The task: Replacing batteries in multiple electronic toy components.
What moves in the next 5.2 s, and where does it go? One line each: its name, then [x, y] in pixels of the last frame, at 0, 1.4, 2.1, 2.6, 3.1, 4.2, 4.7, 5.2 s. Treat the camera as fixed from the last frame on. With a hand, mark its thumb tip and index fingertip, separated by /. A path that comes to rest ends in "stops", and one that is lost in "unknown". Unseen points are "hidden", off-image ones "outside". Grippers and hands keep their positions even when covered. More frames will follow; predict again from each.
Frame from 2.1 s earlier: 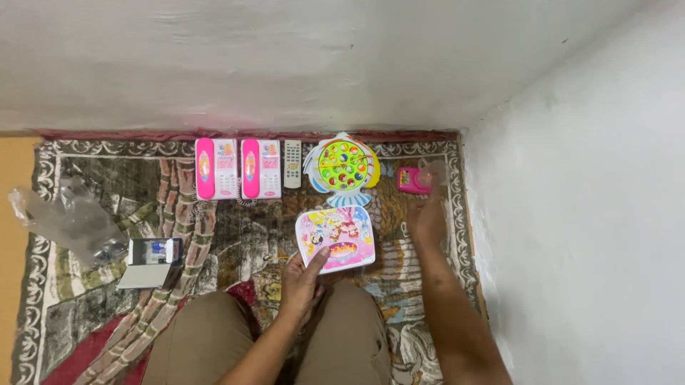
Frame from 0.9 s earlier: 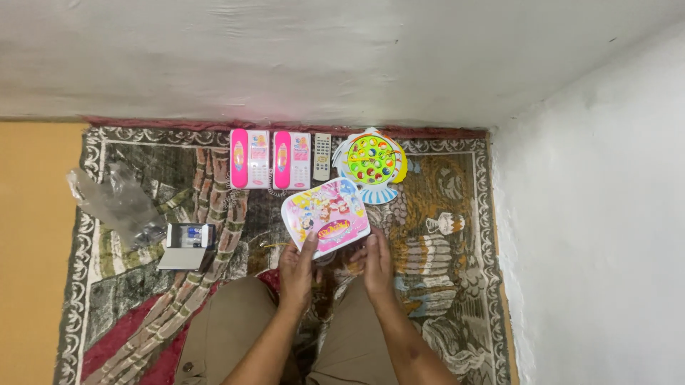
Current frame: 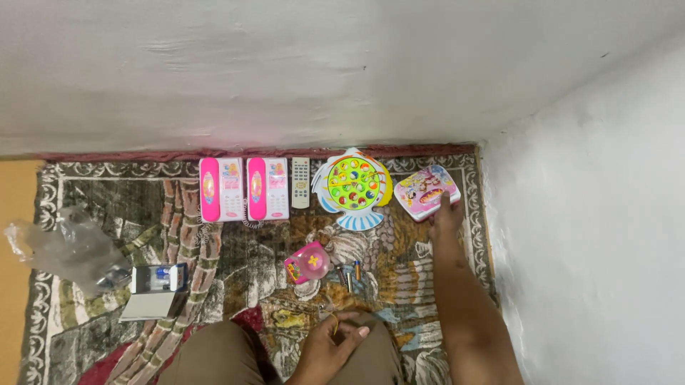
pink princess toy laptop: [427, 191] [432, 196] [420, 179] stops
pink and yellow toy blender: [307, 263] [307, 263] [307, 263] [331, 268] [329, 291] [259, 349] [246, 341] [225, 339]
left hand: [364, 331]/[357, 318] [354, 326]/[349, 318] [276, 293]/[280, 293] [294, 258]/[296, 259] [341, 308]/[312, 252] [229, 310]/[299, 300] [252, 349]/[277, 301] [207, 330]/[248, 288]
right hand: [446, 191]/[446, 194] [438, 205]/[448, 201] [328, 263]/[352, 231] [328, 276]/[351, 248] [320, 300]/[369, 264] [318, 375]/[325, 343] [302, 333]/[303, 325] [298, 338]/[279, 338]

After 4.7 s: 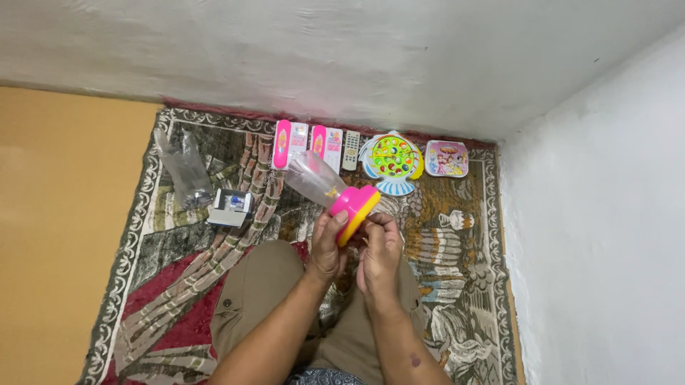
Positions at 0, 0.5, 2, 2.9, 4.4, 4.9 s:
pink and yellow toy blender: [345, 200] [329, 199] [343, 195] [339, 198] [333, 187] [315, 193]
pink battery cover: [354, 224] [348, 228] [398, 244] stops
blue and white AA battery: hidden [344, 220] [356, 217] hidden [350, 202] [331, 209]
left hand: [342, 214]/[353, 197] [314, 198]/[334, 187] [310, 194]/[342, 190] [311, 201]/[310, 180] [286, 184]/[326, 178] [280, 177]/[330, 171]
right hand: [369, 221]/[370, 217] [366, 224]/[354, 221] [333, 226]/[366, 190] [355, 207]/[360, 191] [362, 193]/[357, 190] [329, 217]/[355, 193]

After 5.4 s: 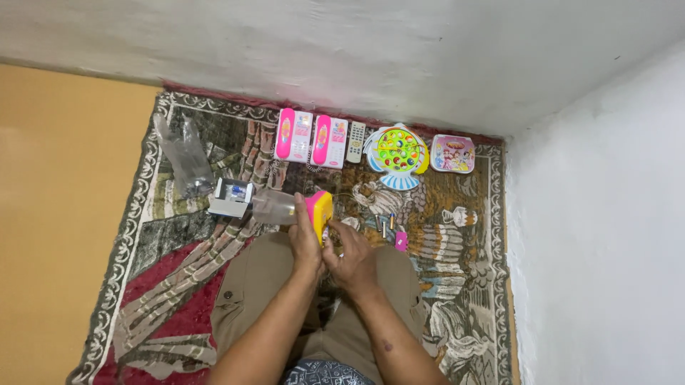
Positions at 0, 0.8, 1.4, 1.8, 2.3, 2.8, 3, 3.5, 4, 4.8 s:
pink and yellow toy blender: [305, 212] [302, 194] [298, 201] stops
blue and white AA battery: [333, 236] [331, 259] [349, 239] hidden hidden hidden hidden [360, 231] stops
yellow wire with small bulb: hidden hidden hidden hidden hidden [394, 222] [390, 222] [376, 223] [356, 222] hidden
left hand: [296, 198]/[322, 210] [314, 200]/[295, 202] [304, 220]/[278, 208] [320, 242]/[289, 228] [342, 229]/[342, 233] [376, 219]/[386, 219] [376, 219]/[384, 224] [341, 205]/[350, 201] [327, 201]/[334, 188] [339, 212]/[338, 210]
right hand: [325, 243]/[332, 222] [335, 260]/[331, 254] [347, 244]/[350, 236] [357, 214]/[364, 206] [355, 222]/[360, 218] [413, 220]/[388, 210] [432, 225]/[419, 202] [432, 219]/[419, 210] [398, 228]/[383, 222] [391, 249]/[391, 243]

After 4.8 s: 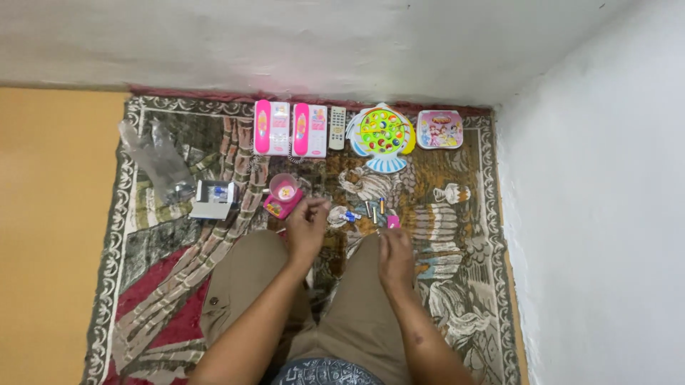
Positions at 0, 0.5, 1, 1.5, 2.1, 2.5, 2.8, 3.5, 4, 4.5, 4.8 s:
blue and white AA battery: [349, 217] [354, 210] [359, 203] [331, 195] [322, 200] [330, 182] [331, 180] [325, 179] [321, 179] [306, 199] [307, 201]
yellow wire with small bulb: hidden hidden hidden hidden hidden [360, 222] [359, 233] [362, 239] [350, 232] [321, 250] [322, 251]
left hand: [326, 205]/[325, 203] [350, 233]/[356, 217] [357, 209]/[358, 201] [340, 203]/[334, 186] [314, 196]/[323, 187] [309, 176]/[336, 167] [313, 175]/[335, 165] [335, 182]/[343, 170] [298, 178]/[320, 167] [281, 193]/[306, 184] [282, 196]/[304, 187]
right hand: [383, 238]/[383, 232] [373, 235]/[375, 230] [374, 234]/[375, 229] [377, 235]/[379, 230] [396, 211]/[385, 208] [416, 228]/[398, 221] [411, 228]/[393, 223] [408, 229]/[391, 224] [399, 199]/[396, 177] [358, 210]/[368, 195] [351, 211]/[362, 195]

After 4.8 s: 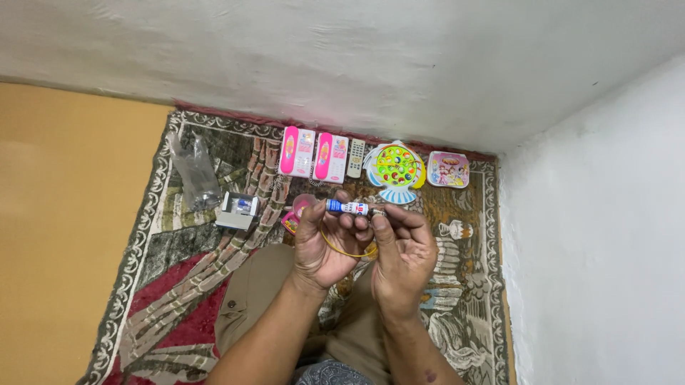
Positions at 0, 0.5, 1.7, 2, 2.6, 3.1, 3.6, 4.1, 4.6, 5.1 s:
pink and yellow toy blender: [296, 213] [296, 213] [296, 213] [296, 213] [296, 213] [296, 213] [296, 213] [296, 213] [302, 208] [359, 176]
blue and white AA battery: [348, 207] [350, 209] [348, 209] [348, 210] [351, 211] [367, 234] [367, 254] [381, 264] [380, 258] [375, 255]
yellow wire with small bulb: [351, 255] [352, 255] [352, 258] [352, 258] [354, 257] [364, 265] [368, 296] hidden hidden hidden
left hand: [319, 204]/[340, 197] [321, 206]/[342, 199] [321, 206]/[341, 202] [320, 207]/[340, 202] [323, 209]/[342, 203] [360, 239]/[370, 227] [352, 283]/[361, 272] [322, 235]/[290, 226] [310, 226]/[284, 217] [338, 177]/[368, 186]
right hand: [379, 222]/[390, 209] [380, 223]/[388, 211] [380, 224]/[389, 212] [380, 225]/[388, 213] [381, 224]/[389, 214] [399, 228]/[400, 217] [366, 251]/[365, 257] [376, 263]/[382, 260] [376, 258]/[382, 250] [377, 262]/[378, 251]

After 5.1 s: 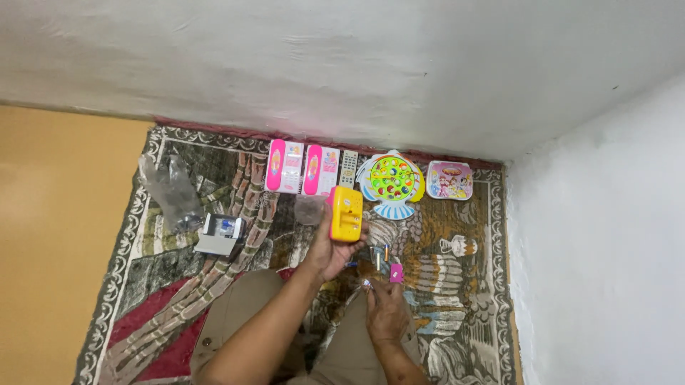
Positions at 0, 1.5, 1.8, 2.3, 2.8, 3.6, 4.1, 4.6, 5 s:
pink and yellow toy blender: [339, 213] [318, 274] [324, 269] [332, 270] [330, 264] [304, 233] [297, 225] [304, 228] [303, 233]
blue and white AA battery: [367, 284] [391, 277] [373, 277] [351, 266] [344, 263] hidden hidden hidden hidden
yellow wire with small bulb: hidden [364, 324] [358, 326] hidden hidden hidden [367, 319] [364, 307] [363, 309]
left hand: [322, 205]/[357, 211] [295, 239]/[352, 227] [300, 245]/[353, 226] [309, 254]/[354, 229] [308, 254]/[354, 229] [326, 233]/[324, 227] [319, 235]/[302, 233] [320, 242]/[299, 233] [335, 281]/[324, 263]
right hand: [369, 292]/[370, 280] [397, 287]/[410, 278] [378, 289]/[397, 278] [361, 276]/[374, 265] [357, 271]/[367, 267] [370, 272]/[374, 263] [374, 289]/[378, 295] [373, 280]/[376, 289] [373, 282]/[376, 291]

